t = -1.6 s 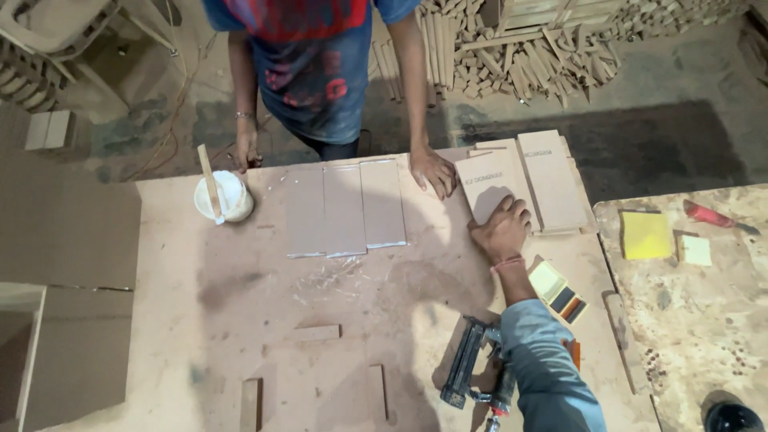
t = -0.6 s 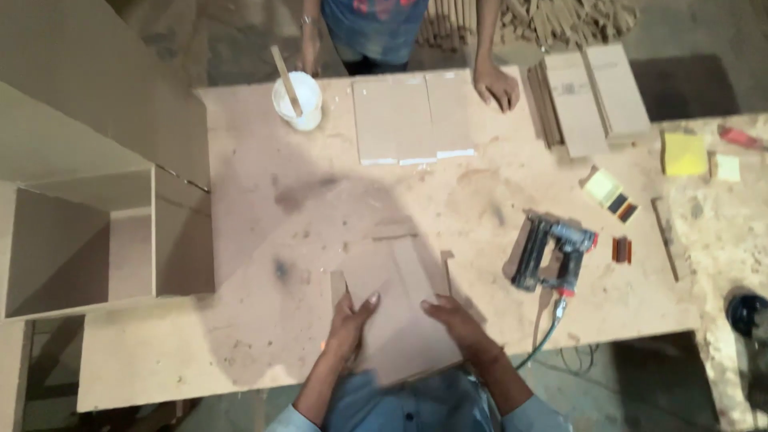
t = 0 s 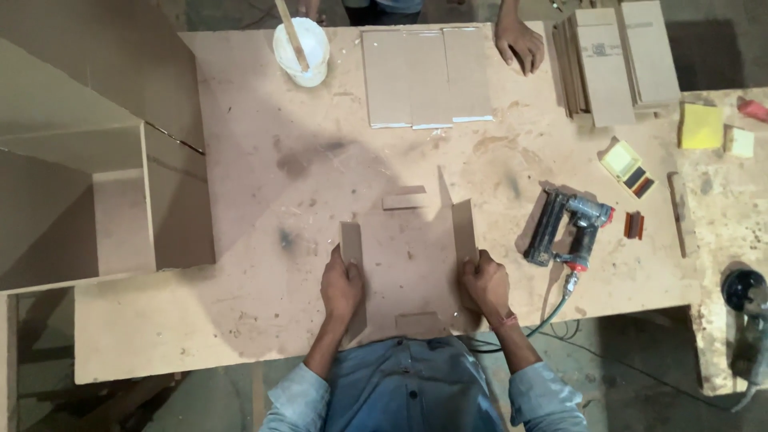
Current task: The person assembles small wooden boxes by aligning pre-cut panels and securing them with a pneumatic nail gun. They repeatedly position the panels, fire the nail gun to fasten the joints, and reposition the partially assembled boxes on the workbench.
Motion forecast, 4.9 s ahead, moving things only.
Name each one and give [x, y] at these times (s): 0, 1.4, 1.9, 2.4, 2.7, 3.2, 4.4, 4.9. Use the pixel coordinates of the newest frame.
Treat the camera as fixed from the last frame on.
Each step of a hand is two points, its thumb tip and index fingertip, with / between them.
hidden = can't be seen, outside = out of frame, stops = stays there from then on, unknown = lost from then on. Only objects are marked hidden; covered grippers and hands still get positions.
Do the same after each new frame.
plain MDF side panel: [352, 274] [354, 249] [349, 273] [344, 275] [344, 275] [354, 267] [355, 266] [365, 256]
MDF panel with glued ends: [468, 73] [459, 67] [387, 208] [381, 216] [381, 218] [403, 218] stops
left hand: [353, 264]/[342, 242] [356, 249]/[342, 231] [352, 251]/[339, 214] [350, 257]/[337, 217] [349, 257]/[336, 217] [352, 252]/[343, 209] [354, 234]/[329, 212] [298, 271]/[278, 263]
right hand: [470, 257]/[475, 260] [476, 89]/[484, 71] [426, 211]/[409, 197] [424, 217]/[404, 205] [425, 220]/[403, 207] [451, 230]/[464, 202] [461, 158]/[481, 140] [458, 85]/[484, 75]

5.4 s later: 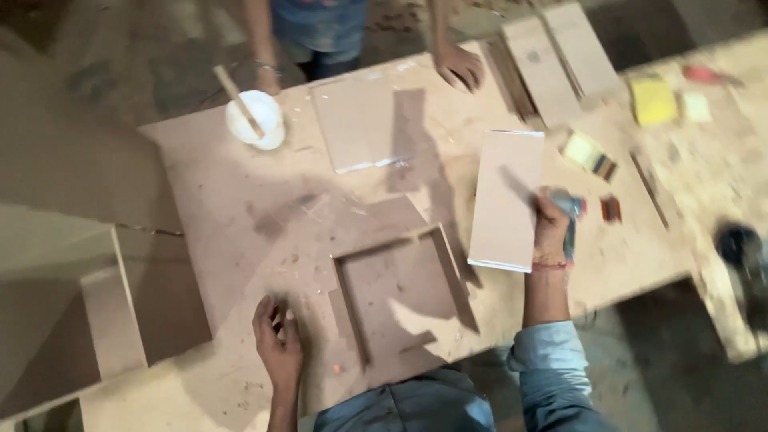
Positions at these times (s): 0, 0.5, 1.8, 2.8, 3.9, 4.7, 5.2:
plain MDF side panel: [352, 314] [352, 314] [362, 335] [384, 329] [405, 339] stops
plain MDF side panel: [454, 278] [454, 278] [454, 278] [484, 292] [485, 285] stops
MDF panel with glued ends: [506, 200] [493, 394] [439, 383] [464, 376] [454, 376] stops
pneumatic nail gun: [566, 218] [566, 218] [566, 218] [566, 218] [566, 218] [554, 325] [539, 346]
left hand: [287, 313]/[268, 297] [372, 391]/[375, 339] [381, 422]/[383, 385] [460, 401]/[457, 366] [519, 362]/[510, 328] [516, 353]/[506, 319] [514, 352]/[507, 316]
right hand: [535, 188]/[512, 172] [500, 396]/[498, 386] [437, 378]/[449, 384] [516, 361]/[519, 347] [537, 344]/[528, 333] [581, 328]/[567, 326] [569, 363]/[556, 352]

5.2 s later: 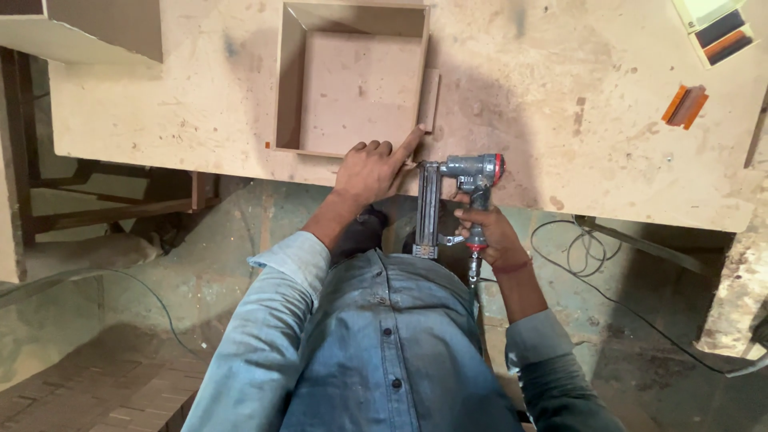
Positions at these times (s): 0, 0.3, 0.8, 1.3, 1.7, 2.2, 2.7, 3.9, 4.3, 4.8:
plain MDF side panel: [422, 79] [423, 80] [420, 79] [420, 79] [422, 81] [420, 97] [420, 97] [420, 97] [420, 97] [429, 119]
MDF panel with glued ends: [342, 156] [343, 155] [340, 154] [340, 154] [341, 155] [346, 163] [346, 163] [346, 163] [346, 163] [355, 183]
pneumatic nail gun: [458, 198] [458, 199] [458, 200] [462, 202] [462, 202] [430, 216] [434, 218] [437, 219] [436, 225] [472, 205]
left hand: [407, 167]/[419, 124] [408, 169]/[418, 125] [410, 163]/[417, 120] [404, 156]/[414, 113] [404, 157]/[414, 114] [375, 186]/[370, 168] [404, 210]/[399, 204] [396, 214]/[394, 203] [388, 212]/[381, 190] [398, 201]/[415, 186]
right hand: [460, 213]/[458, 199] [458, 213]/[457, 199] [458, 218]/[454, 199] [460, 223]/[458, 203] [459, 224]/[457, 205] [429, 242]/[446, 200] [418, 264]/[426, 217] [415, 269]/[427, 220] [429, 279]/[436, 220] [464, 246]/[495, 198]

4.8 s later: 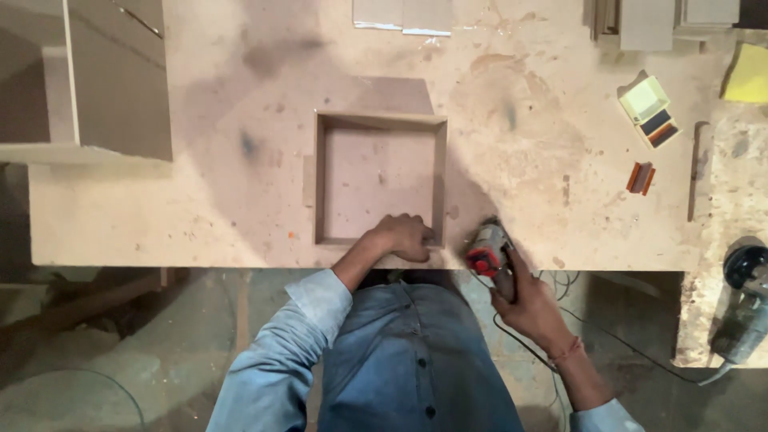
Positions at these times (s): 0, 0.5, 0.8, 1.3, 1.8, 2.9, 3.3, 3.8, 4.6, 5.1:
plain MDF side panel: [439, 181] [433, 190] [433, 190] [434, 179] [431, 184] [427, 185] [426, 195] [432, 194] [440, 195] [442, 200]
MDF panel with glued ends: [374, 242] [358, 240] stops
pneumatic nail gun: [492, 256] [498, 207] [483, 179] [469, 166] [472, 164] [473, 168] [482, 158] [466, 85] [458, 67] [468, 70]
left hand: [422, 258]/[431, 240] [440, 160]/[404, 123] [440, 129]/[423, 129] [430, 136]/[421, 134] [431, 139]/[413, 133] [427, 141]/[405, 115] [432, 143]/[405, 118] [437, 145]/[390, 121] [439, 142]/[393, 114] [439, 142]/[394, 115]
right hand: [492, 294]/[511, 247] [505, 212]/[503, 208] [490, 182]/[482, 179] [476, 171]/[467, 170] [477, 173]/[470, 166] [479, 177]/[477, 174] [486, 167]/[486, 164] [481, 76]/[475, 83] [471, 59]/[459, 60] [481, 63]/[481, 66]

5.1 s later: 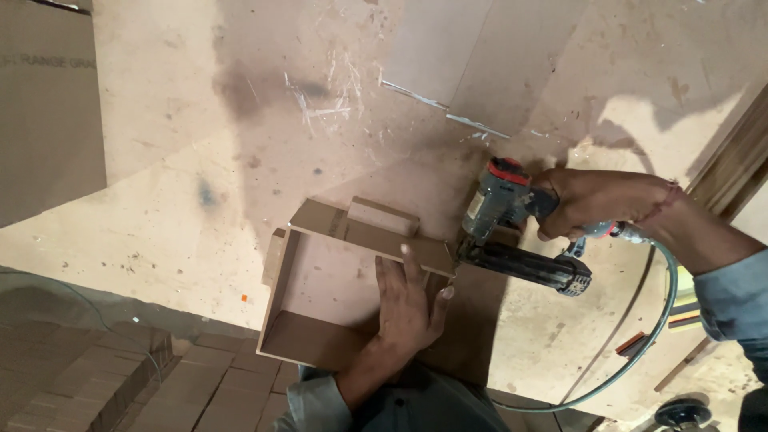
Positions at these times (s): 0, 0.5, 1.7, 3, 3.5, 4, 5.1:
plain MDF side panel: [278, 288] [278, 288] [284, 291] [278, 240] [286, 231] [294, 230] [266, 258]
plain MDF side panel: [432, 312] [433, 315] [410, 291] stops
pneumatic nail gun: [518, 228] [522, 233] [514, 288] [343, 124] [346, 129] [345, 132] [467, 209]
left hand: [448, 291]/[403, 247] [448, 291]/[404, 246] [274, 227]/[295, 213] [277, 176]/[279, 164] [281, 182]/[241, 147] [262, 175]/[241, 147] [346, 278]/[355, 249]
right hand: [539, 238]/[536, 225] [540, 248]/[517, 200] [504, 303]/[532, 280] [349, 127]/[348, 121] [353, 127]/[345, 116] [360, 131]/[367, 135] [473, 261]/[473, 213]

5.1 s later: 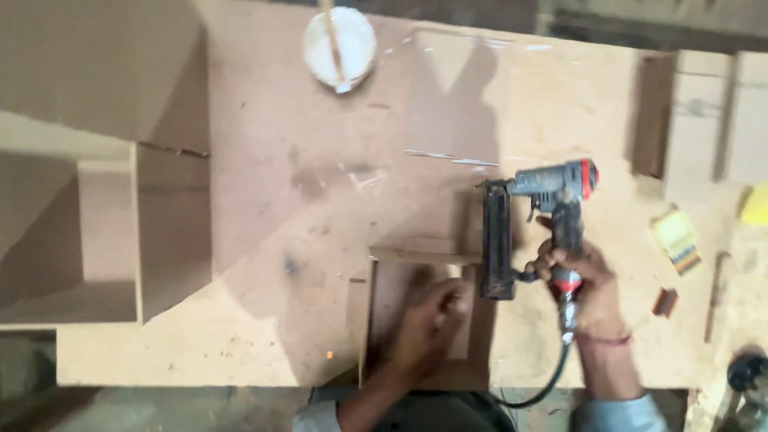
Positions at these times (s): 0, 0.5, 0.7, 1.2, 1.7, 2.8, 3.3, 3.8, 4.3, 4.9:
pneumatic nail gun: [538, 222] [570, 343] [566, 335] [556, 325] [554, 325] [558, 335] [565, 337] [563, 332] stops
orange nail strip: [665, 302] [665, 302] [665, 302] [659, 295] [668, 301] [560, 291] [573, 296] stops
left hand: [458, 304]/[454, 281] [516, 385]/[509, 373] [522, 388]/[514, 382] [498, 374]/[490, 370] [498, 372]/[488, 368] [515, 385]/[507, 376] [522, 386]/[508, 384] [521, 366]/[501, 372] [531, 374]/[506, 368] [526, 368]/[501, 364]
right hand: [561, 256]/[540, 225] [589, 360]/[576, 331] [579, 348]/[565, 332] [674, 308]/[674, 310] [673, 316]/[671, 314] [574, 296]/[574, 290] [586, 296]/[594, 286] [585, 297]/[591, 285] [560, 293]/[575, 289] [564, 298]/[578, 298]

